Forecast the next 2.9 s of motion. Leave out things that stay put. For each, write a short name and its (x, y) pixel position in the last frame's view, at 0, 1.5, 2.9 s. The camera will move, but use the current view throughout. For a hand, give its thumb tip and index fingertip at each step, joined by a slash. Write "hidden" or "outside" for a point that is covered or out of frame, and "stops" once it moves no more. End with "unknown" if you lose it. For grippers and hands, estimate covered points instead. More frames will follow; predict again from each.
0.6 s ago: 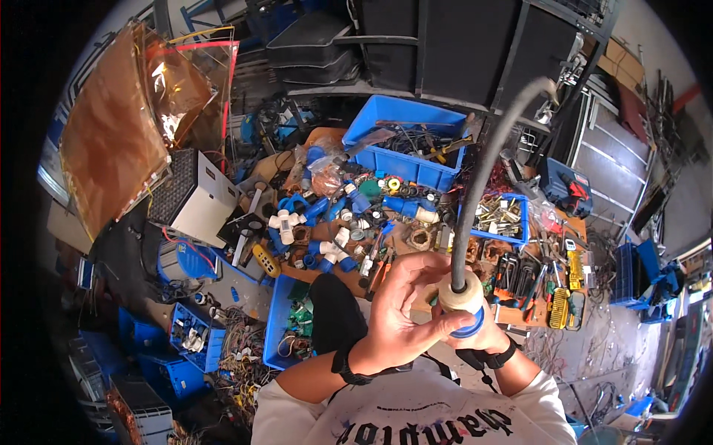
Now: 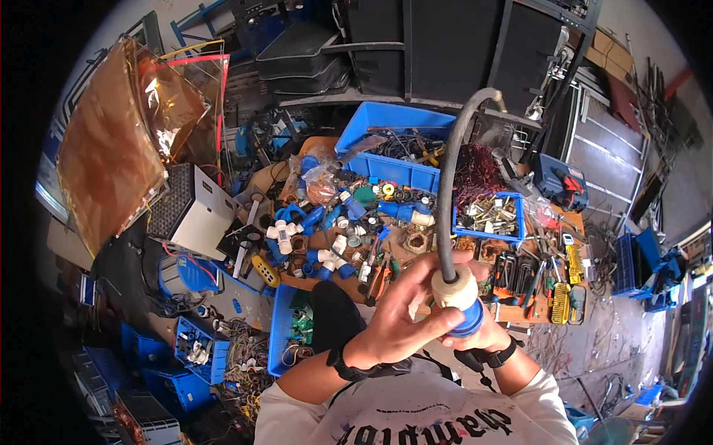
blue industrial plug with cream cap and grey cable: (458, 301) (425, 291) (402, 297)
left hand: (463, 311)/(461, 245) (408, 281)/(418, 230) (380, 265)/(400, 233)
right hand: (439, 344)/(433, 306) (420, 340)/(420, 313) (407, 340)/(418, 338)

